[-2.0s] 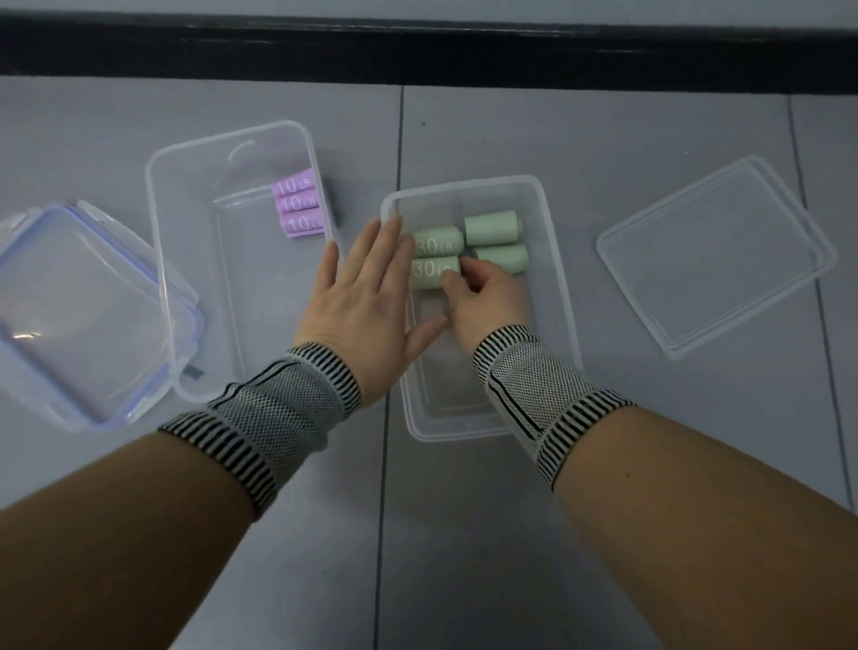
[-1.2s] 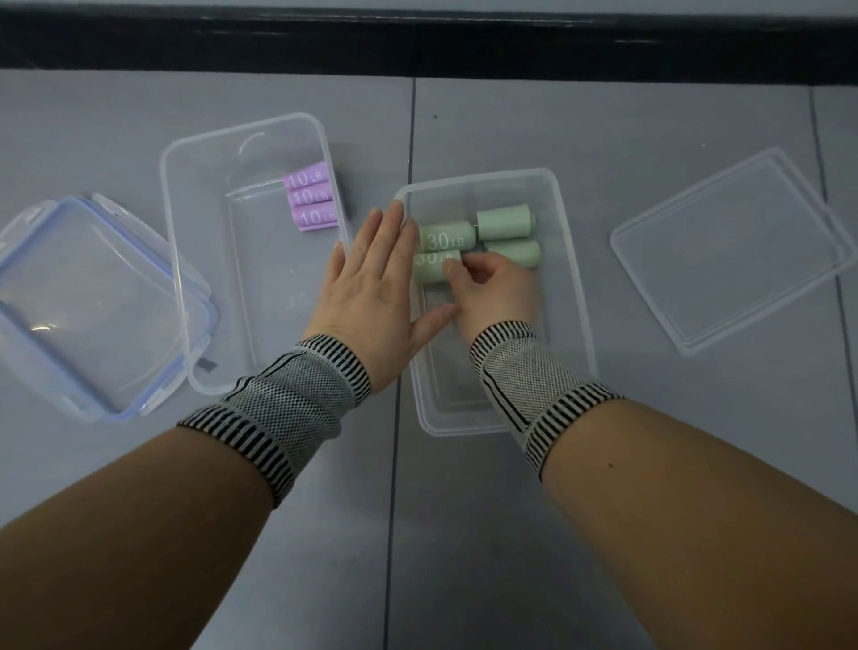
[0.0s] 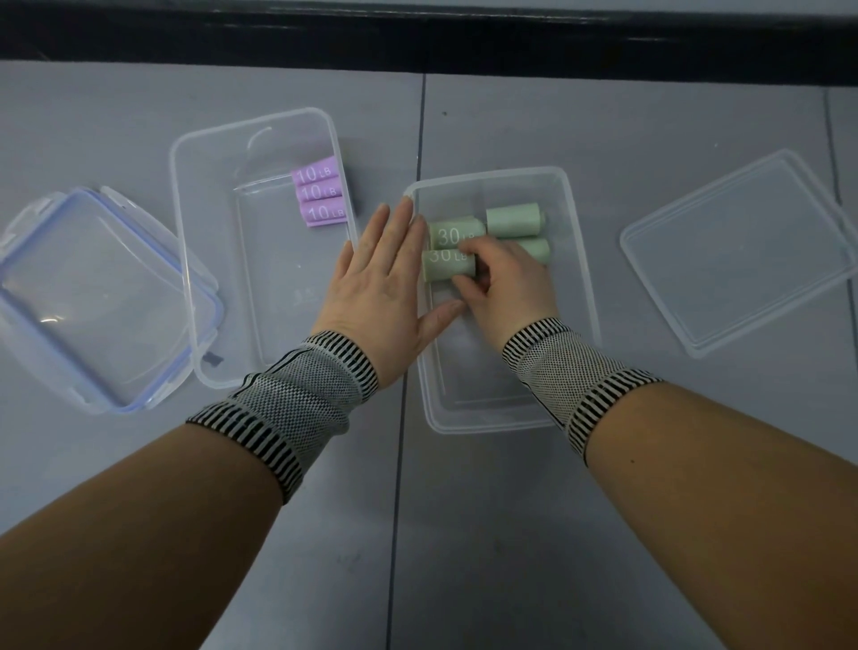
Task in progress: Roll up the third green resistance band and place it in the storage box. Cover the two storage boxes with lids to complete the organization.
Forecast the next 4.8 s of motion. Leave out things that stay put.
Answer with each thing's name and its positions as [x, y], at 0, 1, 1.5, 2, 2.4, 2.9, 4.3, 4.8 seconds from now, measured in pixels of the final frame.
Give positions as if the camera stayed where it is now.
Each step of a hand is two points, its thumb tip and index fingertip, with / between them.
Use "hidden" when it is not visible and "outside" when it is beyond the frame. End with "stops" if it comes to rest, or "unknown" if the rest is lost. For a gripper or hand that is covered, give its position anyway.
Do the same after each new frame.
clear plastic lid: [743, 252] [743, 252] [743, 252] [743, 252] [743, 252] [743, 252] [789, 260] outside
left hand: [462, 295]/[411, 211] [463, 295]/[415, 212] [463, 295]/[415, 212] [462, 293]/[416, 213] [461, 292]/[415, 214] [463, 293]/[415, 216] [665, 344]/[672, 268] outside
right hand: [457, 277]/[458, 249] [452, 286]/[462, 251] [463, 283]/[474, 257] [459, 280]/[469, 255] [458, 288]/[467, 256] [460, 287]/[472, 248] [714, 342]/[713, 334] outside

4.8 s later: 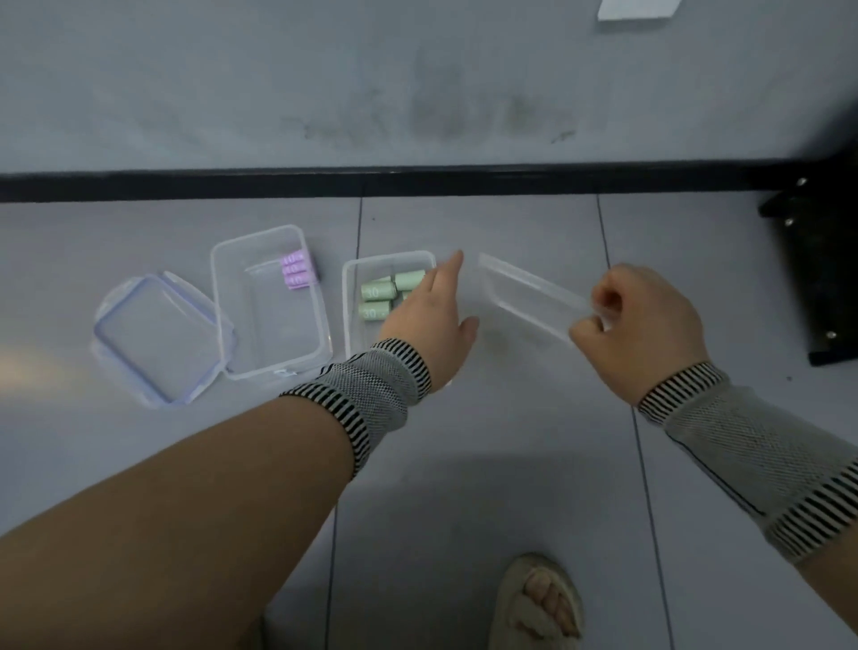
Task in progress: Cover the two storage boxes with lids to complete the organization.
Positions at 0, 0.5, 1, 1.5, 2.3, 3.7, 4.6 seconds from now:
clear storage box with green bands: [393, 316] [393, 316] [393, 316] [393, 316] [393, 316] [391, 325] [418, 234]
clear plastic lid: [539, 298] [406, 333] [388, 317] [392, 320] [392, 321] [387, 319] [418, 224]
left hand: [474, 312]/[457, 242] [352, 333]/[348, 296] [335, 317]/[330, 292] [345, 324]/[338, 295] [350, 323]/[342, 295] [363, 387]/[349, 317] [386, 274]/[382, 230]
right hand: [588, 314]/[598, 308] [461, 282]/[477, 259] [430, 294]/[439, 288] [435, 304]/[441, 290] [437, 302]/[437, 288] [420, 392]/[430, 327] [449, 274]/[457, 248]

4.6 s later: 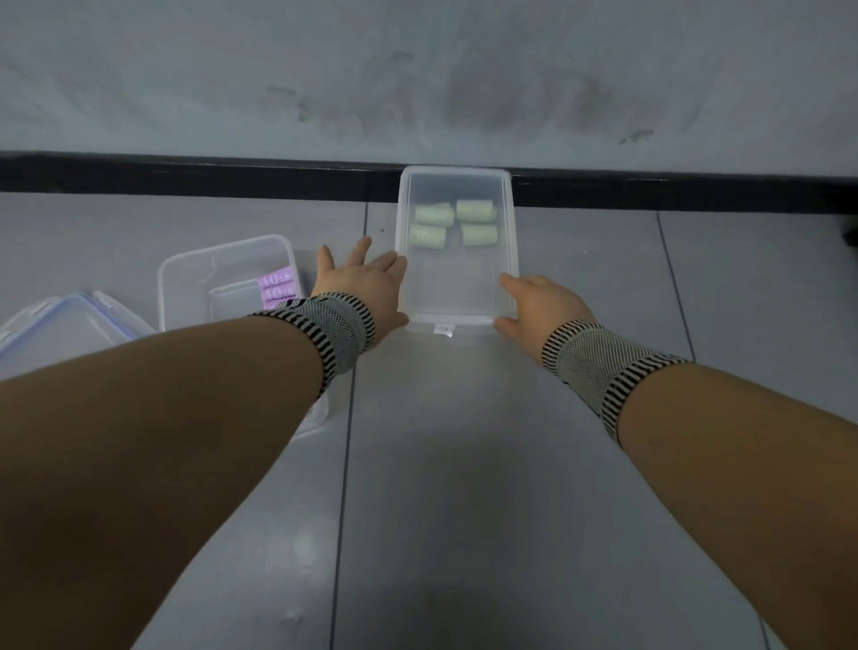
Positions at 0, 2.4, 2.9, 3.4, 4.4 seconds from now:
blue-rimmed clip lid: [74, 335] [55, 394] [12, 392] [87, 335] [237, 337]
left hand: [410, 310]/[404, 250] [31, 457]/[30, 468] [1, 463]/[11, 461] [112, 431]/[83, 360] [192, 407]/[164, 364]
right hand: [496, 313]/[503, 277] [84, 492]/[87, 454] [57, 494]/[67, 444] [149, 359]/[144, 341] [313, 356]/[335, 359]

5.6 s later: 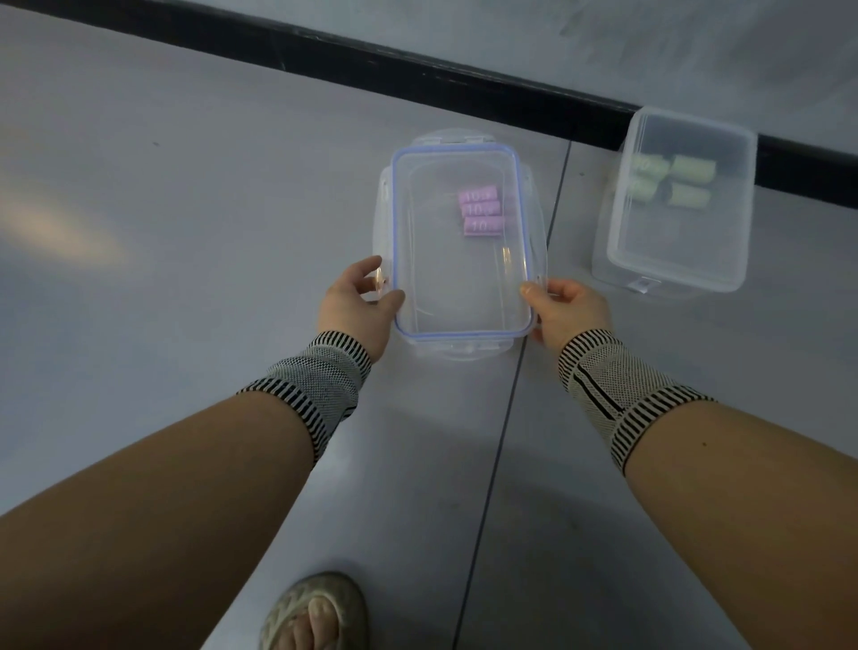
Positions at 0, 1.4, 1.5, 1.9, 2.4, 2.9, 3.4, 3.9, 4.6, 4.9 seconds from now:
blue-rimmed clip lid: [461, 243] [462, 251] [461, 250] [459, 251] [457, 248] [457, 263] [456, 264] [455, 265] [443, 276] [445, 278]
clear storage box with purple bands: [463, 253] [463, 253] [463, 253] [463, 253] [458, 257] [458, 271] [455, 272] [454, 272] [444, 282] [444, 284]
left hand: [398, 289]/[379, 257] [397, 302]/[375, 284] [398, 303]/[375, 283] [402, 303]/[381, 254] [389, 272]/[390, 221] [400, 290]/[390, 248] [427, 309]/[418, 258] [443, 298]/[419, 231] [441, 340]/[417, 279] [386, 290]/[346, 239]
right hand: [521, 281]/[531, 285] [525, 293]/[534, 300] [524, 292]/[531, 301] [528, 289]/[536, 251] [528, 256]/[523, 229] [530, 258]/[518, 227] [492, 322]/[514, 282] [463, 343]/[522, 275] [531, 309]/[570, 269] [532, 309]/[566, 289]

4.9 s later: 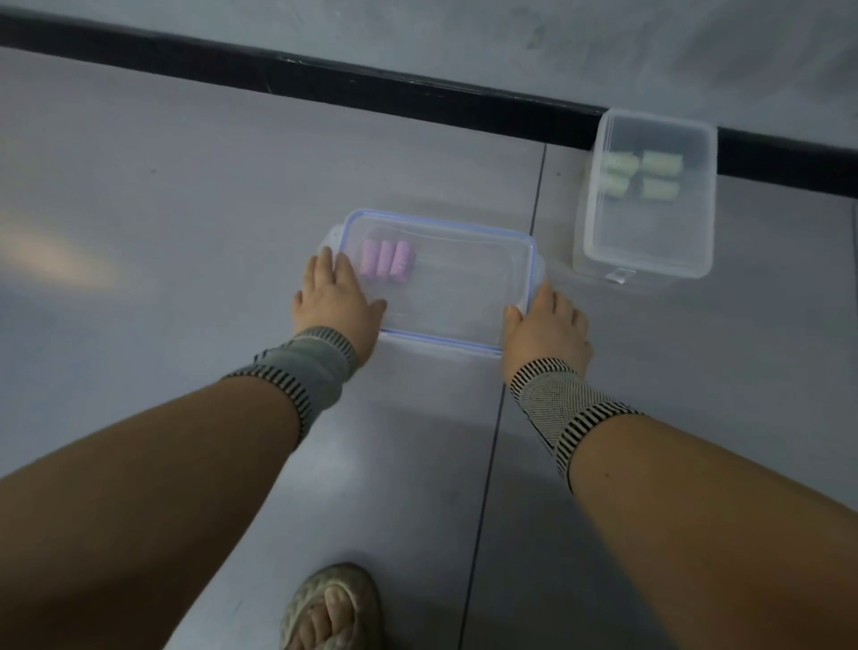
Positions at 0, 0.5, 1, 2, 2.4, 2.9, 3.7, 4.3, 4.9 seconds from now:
blue-rimmed clip lid: [434, 281] [437, 283] [432, 280] [454, 231] [461, 226] [517, 178] [535, 172] [541, 191] [538, 190]
clear storage box with purple bands: [434, 287] [437, 288] [433, 287] [455, 240] [462, 234] [515, 189] [532, 184] [538, 206] [535, 205]
left hand: [379, 297]/[340, 251] [379, 301]/[339, 249] [468, 325]/[447, 276] [423, 280]/[419, 231] [470, 324]/[422, 247] [459, 241]/[445, 212] [477, 242]/[455, 204] [496, 292]/[506, 233] [518, 304]/[529, 240]
right hand: [517, 305]/[548, 284] [517, 305]/[542, 286] [492, 318]/[531, 287] [531, 311]/[519, 279] [542, 292]/[537, 259] [553, 258]/[560, 244] [702, 245]/[721, 226] [675, 304]/[674, 242] [636, 281]/[632, 246]

